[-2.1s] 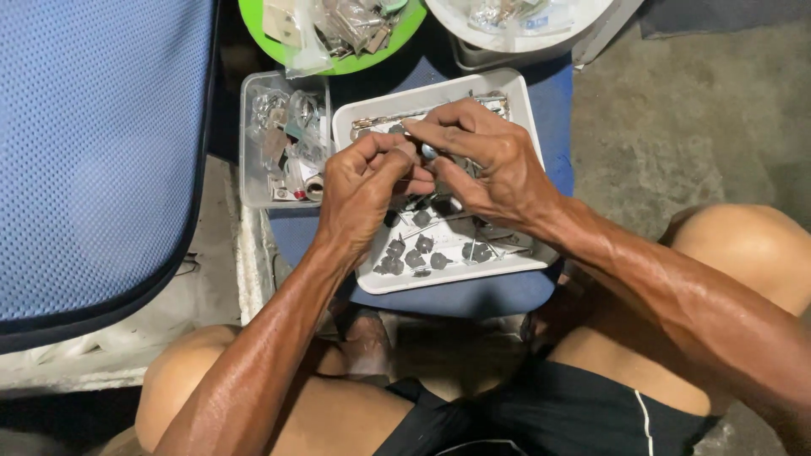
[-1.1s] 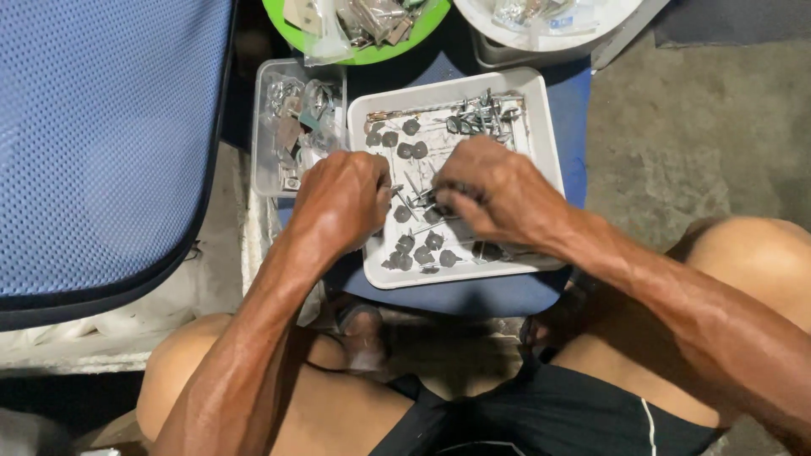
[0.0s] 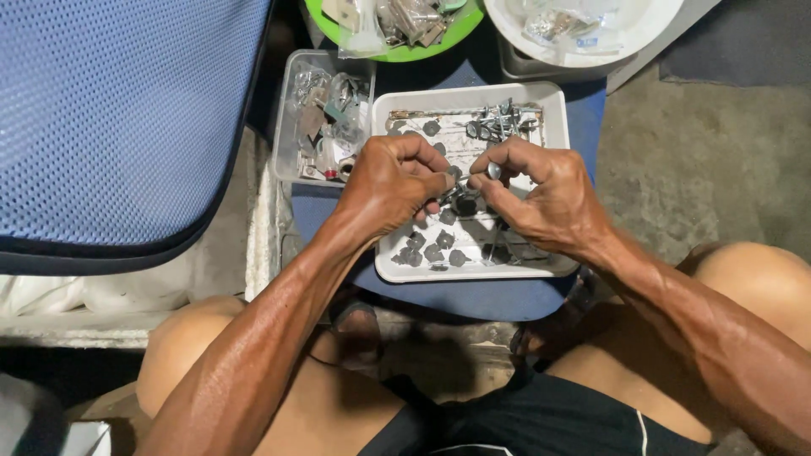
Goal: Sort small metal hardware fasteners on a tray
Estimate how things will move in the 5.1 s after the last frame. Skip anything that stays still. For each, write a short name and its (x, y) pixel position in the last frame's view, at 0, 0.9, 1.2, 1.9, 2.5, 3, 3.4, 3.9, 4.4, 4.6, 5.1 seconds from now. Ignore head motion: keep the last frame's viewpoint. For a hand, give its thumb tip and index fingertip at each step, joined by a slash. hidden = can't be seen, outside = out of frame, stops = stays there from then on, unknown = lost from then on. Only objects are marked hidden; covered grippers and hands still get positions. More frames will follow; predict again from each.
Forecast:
silver roofing nail: (487, 174) (464, 162) (468, 165) hidden hidden hidden hidden hidden hidden hidden hidden
silver roofing nail: hidden hidden hidden hidden (505, 180) (488, 168) (501, 163) hidden hidden hidden hidden
left hand: (444, 186)/(449, 175) (450, 178)/(450, 168) (457, 169)/(467, 161) (428, 164)/(437, 165) (457, 145)/(471, 139) (465, 157)/(476, 149) (486, 163)/(500, 155) (447, 188)/(445, 220) (467, 193)/(473, 198) (469, 184)/(476, 176) (475, 182)/(484, 174)
right hand: (481, 178)/(477, 170) (471, 171)/(454, 146) (474, 166)/(457, 147) (522, 245)/(507, 232) (516, 180)/(504, 174) (507, 177)/(500, 177) (503, 169)/(497, 154) (543, 185)/(529, 190) (544, 223)/(539, 211) (523, 197)/(526, 193) (514, 192)/(523, 194)

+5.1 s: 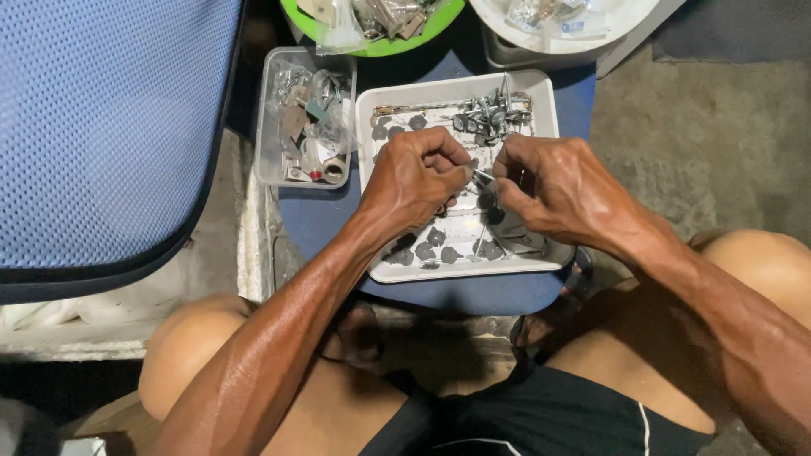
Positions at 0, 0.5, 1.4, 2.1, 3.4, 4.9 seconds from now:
silver roofing nail: (487, 177) (478, 154) hidden hidden hidden hidden
dark gray washer: (471, 166) (468, 148) hidden hidden hidden hidden
left hand: (461, 177)/(470, 168) (457, 151)/(474, 142) (460, 197)/(460, 213) (472, 177)/(481, 167) (465, 189)/(471, 187) (475, 177)/(482, 169)
right hand: (501, 186)/(510, 187) (488, 171)/(483, 131) (560, 225)/(543, 209) (507, 190)/(508, 181) (528, 136)/(527, 98) (516, 187)/(513, 184)

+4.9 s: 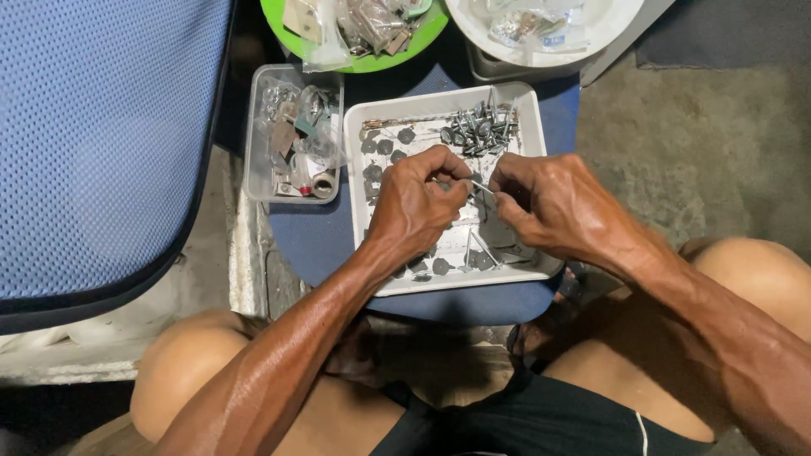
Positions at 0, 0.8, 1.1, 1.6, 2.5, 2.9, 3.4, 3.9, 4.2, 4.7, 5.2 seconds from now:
silver roofing nail: (483, 187) (482, 170) (478, 177) hidden hidden hidden hidden hidden hidden hidden hidden
silver roofing nail: (482, 247) (482, 247) (482, 247) (477, 230) (470, 200) (477, 188) (465, 185) hidden hidden hidden hidden
left hand: (460, 189)/(467, 180) (456, 172)/(466, 163) (461, 183)/(468, 175) (423, 217)/(423, 221) (453, 184)/(454, 188) (466, 187)/(472, 188) (452, 183)/(466, 179) (421, 246)/(422, 243) (423, 251)/(427, 248) (437, 201)/(449, 189) (443, 191)/(451, 183)
right hand: (502, 198)/(499, 195) (494, 184)/(479, 156) (490, 178)/(486, 167) (485, 259)/(503, 253) (480, 212)/(491, 214) (480, 197)/(485, 200) (467, 192)/(472, 180) (504, 227)/(501, 222) (531, 273)/(512, 256) (525, 262)/(518, 252) (485, 215)/(489, 209)

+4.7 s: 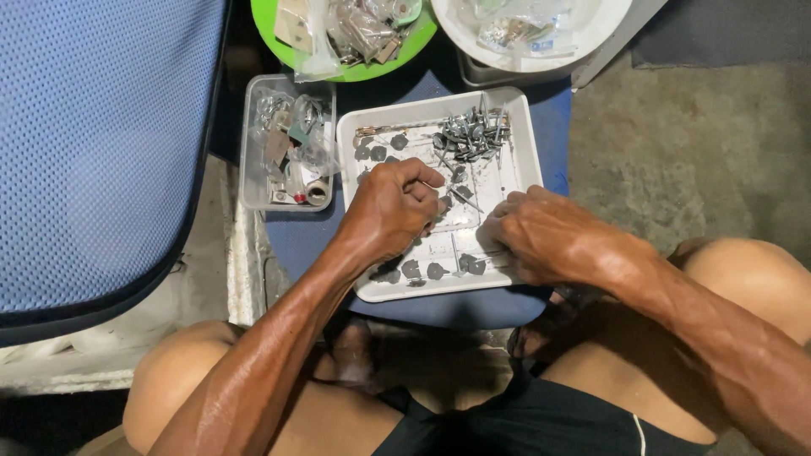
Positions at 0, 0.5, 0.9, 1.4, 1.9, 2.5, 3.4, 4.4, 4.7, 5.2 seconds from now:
silver roofing nail: hidden (465, 204) (464, 202) (464, 187) hidden hidden hidden hidden hidden hidden
dark gray washer: (444, 203) (449, 191) (450, 192) (459, 188) hidden hidden hidden hidden hidden hidden
silver roofing nail: hidden hidden hidden hidden hidden (478, 185) (452, 196) (448, 193) stops
dark gray washer: (435, 271) (435, 271) (435, 271) (435, 271) (435, 271) (435, 271) (435, 271) (429, 219) (428, 203) (427, 194)
left hand: (431, 206)/(442, 194) (436, 196)/(445, 188) (443, 197)/(450, 189) (447, 197)/(460, 187) (409, 206)/(409, 212) (401, 267)/(399, 251) (420, 209)/(428, 196) (425, 269)/(432, 270) (414, 213)/(423, 207) (416, 202)/(422, 194)
right hand: (520, 265)/(513, 255) (478, 219)/(482, 213) (478, 213)/(483, 215) (471, 187)/(468, 180) (474, 189)/(474, 181) (472, 201)/(472, 191) (460, 199)/(448, 193) (450, 194)/(437, 186) (457, 192)/(448, 188) (450, 196)/(445, 195)

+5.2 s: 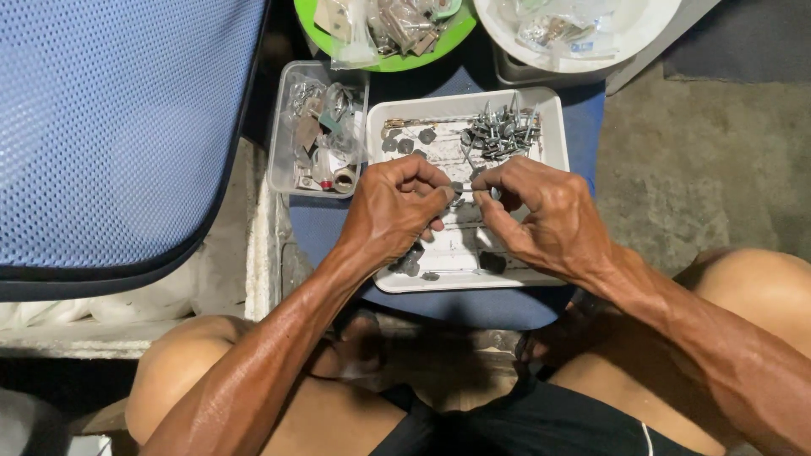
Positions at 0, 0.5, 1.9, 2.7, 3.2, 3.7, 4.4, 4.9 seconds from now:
silver roofing nail: (476, 190) (461, 181) hidden hidden hidden hidden hidden hidden
silver roofing nail: hidden hidden (506, 223) (499, 201) (494, 186) (484, 187) (484, 191) (488, 172)
left hand: (444, 196)/(450, 188) (443, 186)/(454, 176) (417, 195)/(422, 193) (413, 159)/(420, 161) (435, 153)/(441, 155) (464, 156)/(472, 153) (459, 155)/(467, 145) (465, 164)/(478, 154)
right hand: (482, 192)/(476, 190) (472, 185)/(452, 163) (509, 220)/(505, 214) (500, 215)/(500, 210) (500, 196)/(489, 179) (502, 195)/(489, 182) (499, 191)/(485, 183) (504, 187)/(493, 149)

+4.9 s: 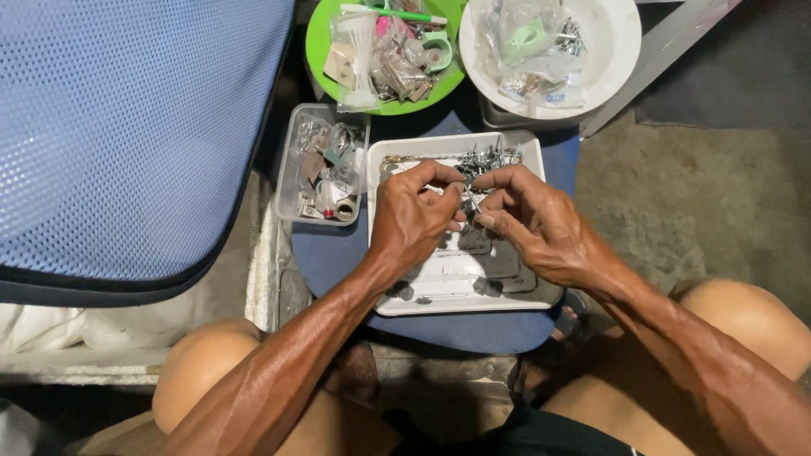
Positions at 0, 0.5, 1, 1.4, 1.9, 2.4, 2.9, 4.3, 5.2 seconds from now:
silver roofing nail: hidden hidden hidden (428, 253) (447, 281) stops
left hand: (454, 197)/(465, 188) (462, 195)/(472, 187) (407, 217)/(418, 219) (407, 248)/(408, 239) (429, 239)/(428, 235) (449, 224)/(446, 221) (443, 187)/(450, 182) (466, 220)/(464, 221) (462, 189)/(467, 182)
right hand: (489, 217)/(478, 183) (482, 209)/(477, 194) (504, 224)/(509, 222) (502, 234)/(501, 222) (490, 239)/(486, 225) (486, 232)/(480, 213) (497, 198)/(493, 190) (515, 188)/(503, 176) (503, 205)/(487, 194)

